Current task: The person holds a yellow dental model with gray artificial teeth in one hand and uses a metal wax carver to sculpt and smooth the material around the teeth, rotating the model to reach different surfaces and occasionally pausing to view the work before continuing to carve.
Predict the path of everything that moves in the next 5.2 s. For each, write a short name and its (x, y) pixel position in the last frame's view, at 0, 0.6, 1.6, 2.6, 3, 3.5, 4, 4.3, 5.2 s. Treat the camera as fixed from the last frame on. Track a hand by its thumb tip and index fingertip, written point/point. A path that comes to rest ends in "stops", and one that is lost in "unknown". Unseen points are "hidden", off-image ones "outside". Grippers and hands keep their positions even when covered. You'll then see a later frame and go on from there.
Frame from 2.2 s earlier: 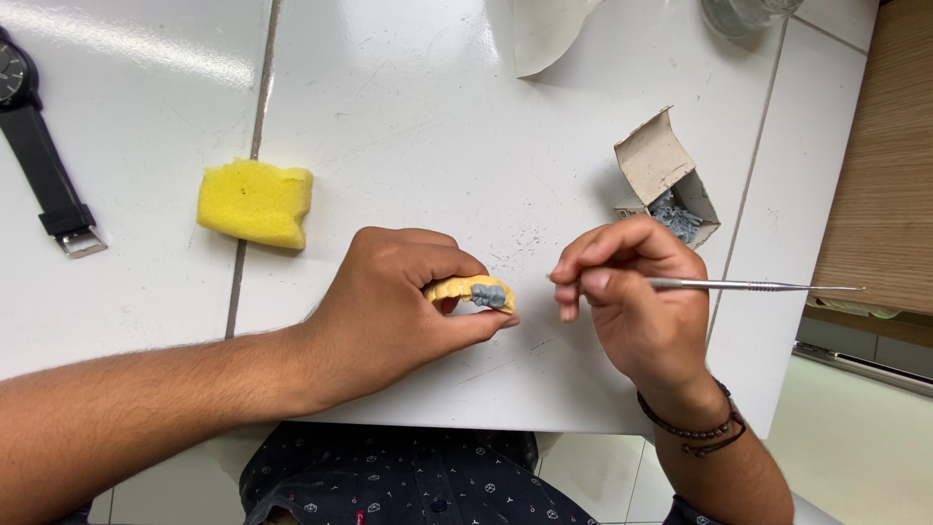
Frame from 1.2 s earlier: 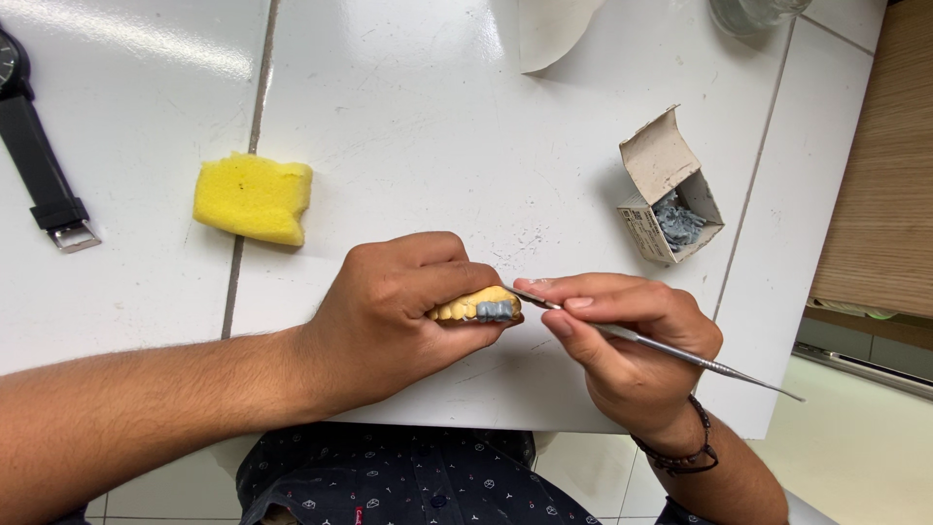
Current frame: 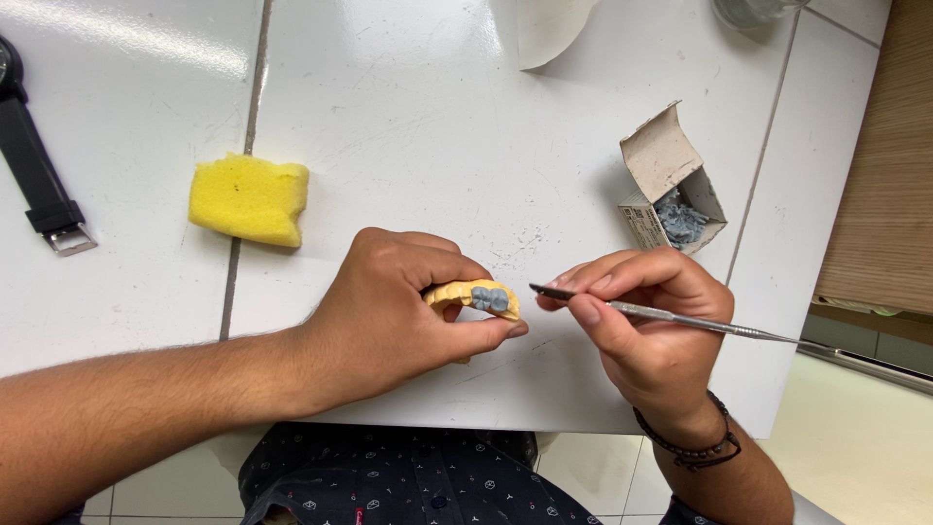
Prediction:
metal wax carver: (674, 318) (648, 327) (643, 381) (632, 381) (632, 383) (635, 379) (635, 383) (639, 381) (645, 387)
left hand: (511, 337)/(491, 309) (507, 338)/(493, 311) (507, 317)/(506, 277) (498, 316)/(505, 280) (497, 316)/(506, 277) (494, 321)/(506, 281) (491, 322)/(507, 278) (496, 324)/(507, 280) (484, 319)/(506, 274)
right hand: (582, 295)/(599, 293) (542, 308)/(560, 312) (538, 311)/(570, 315) (524, 317)/(556, 318) (524, 323)/(557, 324) (531, 319)/(561, 323) (528, 325)/(559, 327) (534, 320)/(566, 325) (533, 324)/(566, 332)

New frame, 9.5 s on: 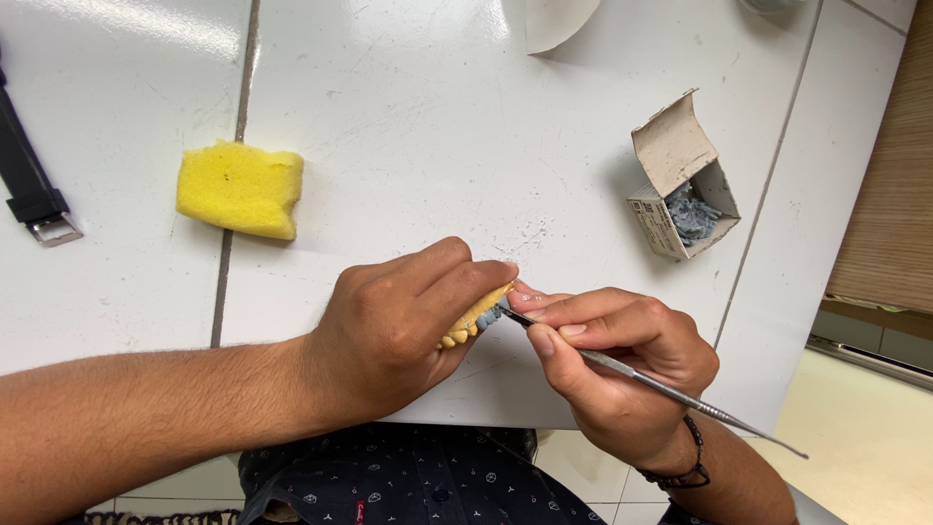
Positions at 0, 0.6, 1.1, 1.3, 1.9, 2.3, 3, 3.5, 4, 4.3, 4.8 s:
yellow dental model with gray teeth: (475, 315) (473, 317) (473, 313) (475, 318) (479, 370) (478, 347) (474, 316) (461, 302) (461, 303) (465, 291) (506, 268)
metal wax carver: (652, 382) (653, 390) (743, 291) (764, 274) (713, 331) (699, 327) (675, 327) (654, 366) (659, 361) (691, 314) (675, 332)
left hand: (485, 320)/(505, 269) (487, 325)/(506, 275) (518, 355)/(512, 340) (520, 363)/(512, 346) (520, 422)/(499, 393) (522, 389)/(499, 370) (516, 360)/(502, 340) (499, 331)/(498, 298) (497, 331)/(493, 304) (507, 343)/(487, 325) (501, 323)/(523, 204)
right hand: (542, 328)/(571, 331) (542, 332)/(572, 333) (668, 243)/(617, 220) (686, 245)/(614, 221) (723, 276)/(627, 322) (635, 291)/(610, 274) (565, 306)/(579, 300) (529, 317)/(555, 321) (532, 328)/(556, 328) (586, 290)/(613, 286) (573, 285)/(588, 276)

